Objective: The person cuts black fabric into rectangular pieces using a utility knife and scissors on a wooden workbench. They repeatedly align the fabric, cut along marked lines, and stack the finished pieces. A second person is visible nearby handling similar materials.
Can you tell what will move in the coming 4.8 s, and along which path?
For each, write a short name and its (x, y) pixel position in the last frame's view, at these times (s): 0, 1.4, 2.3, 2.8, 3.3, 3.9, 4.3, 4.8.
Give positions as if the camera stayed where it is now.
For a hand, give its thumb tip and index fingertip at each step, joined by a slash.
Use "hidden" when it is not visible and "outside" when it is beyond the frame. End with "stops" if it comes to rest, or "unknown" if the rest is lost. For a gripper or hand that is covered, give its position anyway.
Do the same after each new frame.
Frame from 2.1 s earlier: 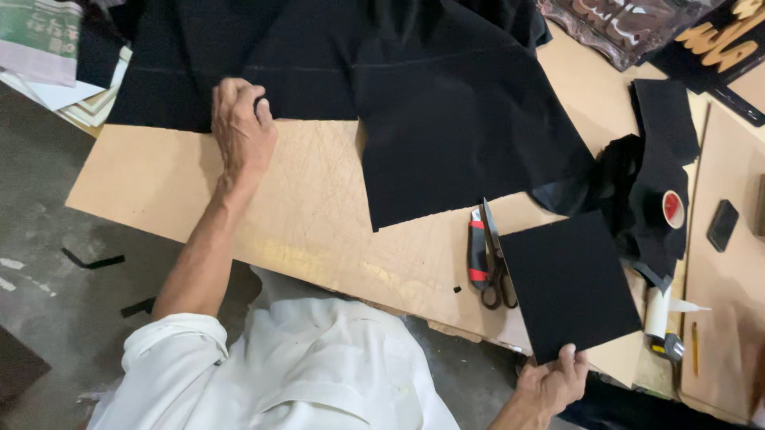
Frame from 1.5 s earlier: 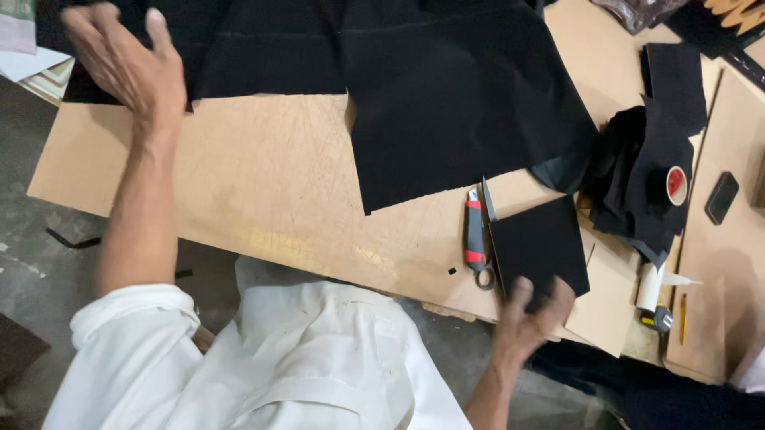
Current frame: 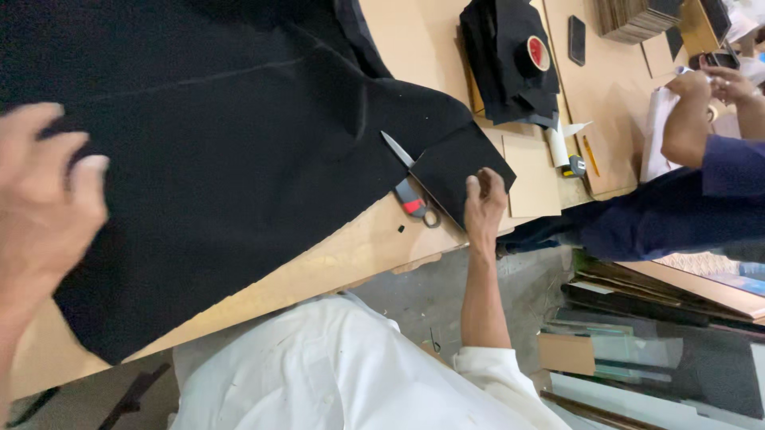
large black fabric sheet: (215, 137) (338, 97) (249, 122) (178, 137) stops
stiff black square template board: (461, 171) (473, 171) (535, 139) (211, 208) (172, 230) (169, 224) (173, 224) (175, 221)
left hand: (102, 173)/(85, 153) (399, 35)/(405, 23) (360, 229)/(348, 212) (141, 251)/(119, 228) (111, 245)/(91, 239) (107, 260)/(93, 244) (102, 271)/(91, 252) (107, 265)/(95, 246)
right hand: (472, 175)/(482, 164) (491, 173)/(508, 155) (522, 181)/(542, 171) (316, 201)/(312, 164) (260, 203)/(259, 172) (271, 209)/(260, 178) stops

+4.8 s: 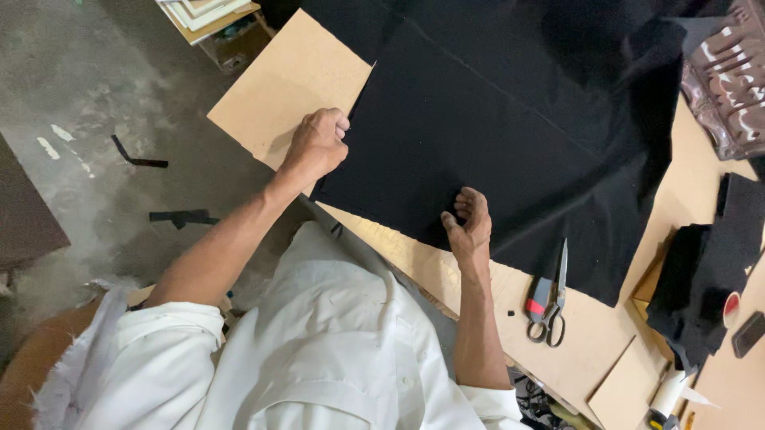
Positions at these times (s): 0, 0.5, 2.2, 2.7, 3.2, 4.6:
large black fabric sheet: (514, 119) (514, 119) (514, 119) (508, 163) (509, 180) (483, 164)
large metal scissors: (557, 301) (557, 301) (554, 303) (508, 354) (421, 322) (429, 297)
left hand: (336, 141)/(344, 125) (337, 142)/(346, 128) (350, 3)/outside (480, 250)/(475, 249) (479, 271)/(483, 268) (468, 279)/(489, 274)
right hand: (445, 216)/(461, 190) (448, 216)/(464, 194) (537, 338)/(553, 330) (468, 372)/(474, 388) (392, 341)/(405, 373) (407, 328)/(415, 335)

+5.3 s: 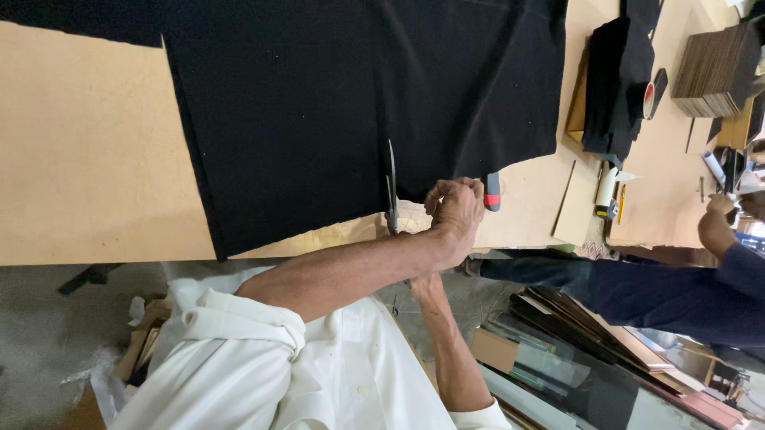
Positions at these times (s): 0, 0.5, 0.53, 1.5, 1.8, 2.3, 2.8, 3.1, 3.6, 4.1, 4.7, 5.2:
large black fabric sheet: (371, 78) (361, 56) (361, 54) (344, 15) (341, 10) outside outside outside outside outside outside outside
large metal scissors: (393, 209) (393, 179) (393, 177) (395, 141) (391, 125) (386, 94) (383, 64) (383, 61) (443, 135) (460, 56) (448, 34) (442, 31)
left hand: (440, 225)/(451, 192) (439, 222)/(456, 188) (443, 222)/(457, 189) (462, 216)/(477, 181) (479, 215)/(486, 186) (479, 216)/(490, 185) (489, 207)/(496, 179) (501, 201)/(521, 165) outside outside outside outside/(364, 5)
right hand: (391, 243)/(403, 249) (385, 219)/(401, 227) (383, 216)/(400, 224) (380, 168)/(400, 196) (375, 150)/(393, 177) (372, 119)/(388, 153) (370, 87)/(386, 123) (379, 80)/(388, 122) (443, 179)/(468, 185) (482, 98)/(499, 83) (473, 73)/(498, 55) (469, 76)/(481, 49)

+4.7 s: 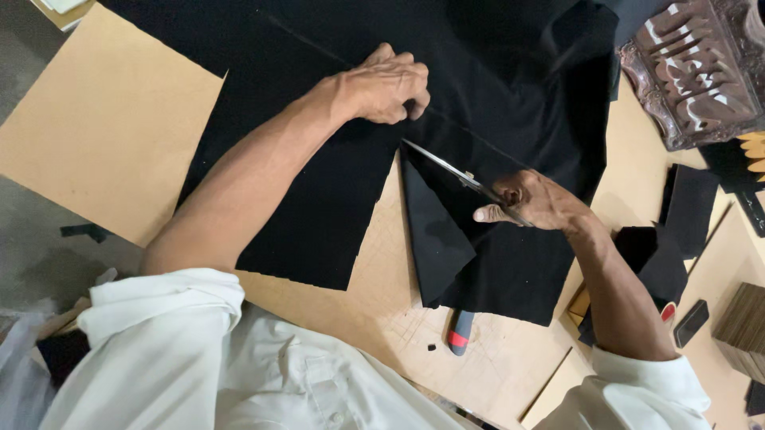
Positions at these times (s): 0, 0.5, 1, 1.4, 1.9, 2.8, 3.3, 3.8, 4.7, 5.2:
large black fabric sheet: (436, 107) (448, 101) (450, 100) (457, 99) (461, 93) (472, 95) (478, 98) (480, 97) (475, 102) (475, 103)
large metal scissors: (467, 179) (464, 175) (455, 171) (445, 163) (440, 158) (415, 140) (396, 137) (386, 134) (371, 133) (364, 133)
left hand: (403, 112)/(414, 120) (395, 120)/(406, 130) (401, 122)/(402, 131) (410, 125)/(414, 125) (412, 120)/(420, 120) (413, 109)/(411, 111) (417, 111)/(420, 111) (425, 103)/(423, 101) (432, 92)/(430, 85) (430, 86)/(435, 80)
right hand: (476, 219)/(508, 214) (472, 220)/(496, 204) (469, 214)/(492, 201) (459, 203)/(485, 189) (455, 196)/(485, 185) (430, 177)/(455, 168) (408, 171)/(436, 166) (392, 165)/(420, 160) (344, 148)/(344, 117) (336, 140)/(350, 120)

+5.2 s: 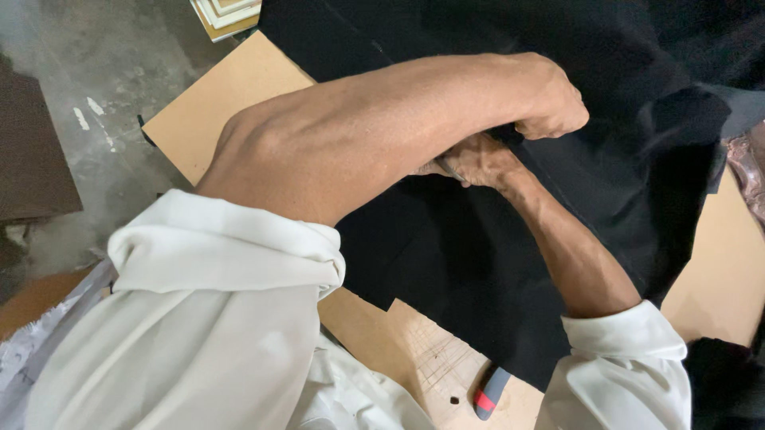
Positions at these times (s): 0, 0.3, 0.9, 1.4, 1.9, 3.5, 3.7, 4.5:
large black fabric sheet: (574, 161) (573, 153) (560, 135) (483, 112) (479, 122) (515, 195) (502, 193) (542, 166)
large metal scissors: (447, 167) (451, 165) (436, 149) (331, 182) (310, 140) outside outside outside
left hand: (526, 135)/(532, 131) (534, 129)/(536, 126) (535, 82)/(552, 86) (318, 68)/(320, 62) (331, 44)/(328, 46) (353, 63)/(376, 35) (349, 131)/(355, 96) (299, 184)/(290, 164)
right hand: (419, 168)/(436, 152) (419, 163)/(441, 150) (416, 167)/(447, 169) (342, 217)/(316, 251) (318, 146)/(295, 187) outside outside (378, 309)/(398, 289)

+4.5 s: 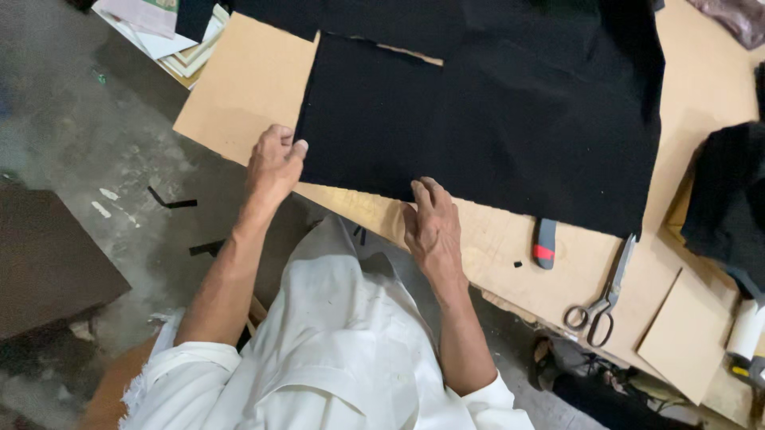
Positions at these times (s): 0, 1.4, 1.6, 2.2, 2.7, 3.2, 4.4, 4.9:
stiff black square template board: (371, 119) (357, 82) (360, 75) (408, 81) (611, 224) hidden (387, 150) (388, 165)
rectangular black fabric piece: hidden (304, 89) (307, 78) (505, 99) outside outside outside outside
left hand: (301, 142)/(288, 131) (322, 100)/(337, 106) (339, 103)/(352, 96) unknown
right hand: (409, 210)/(418, 185) (337, 180)/(378, 140) (376, 179)/(380, 142) (357, 195)/(359, 166) (660, 232)/(699, 229) outside (504, 239)/(521, 228) (450, 209)/(450, 196)

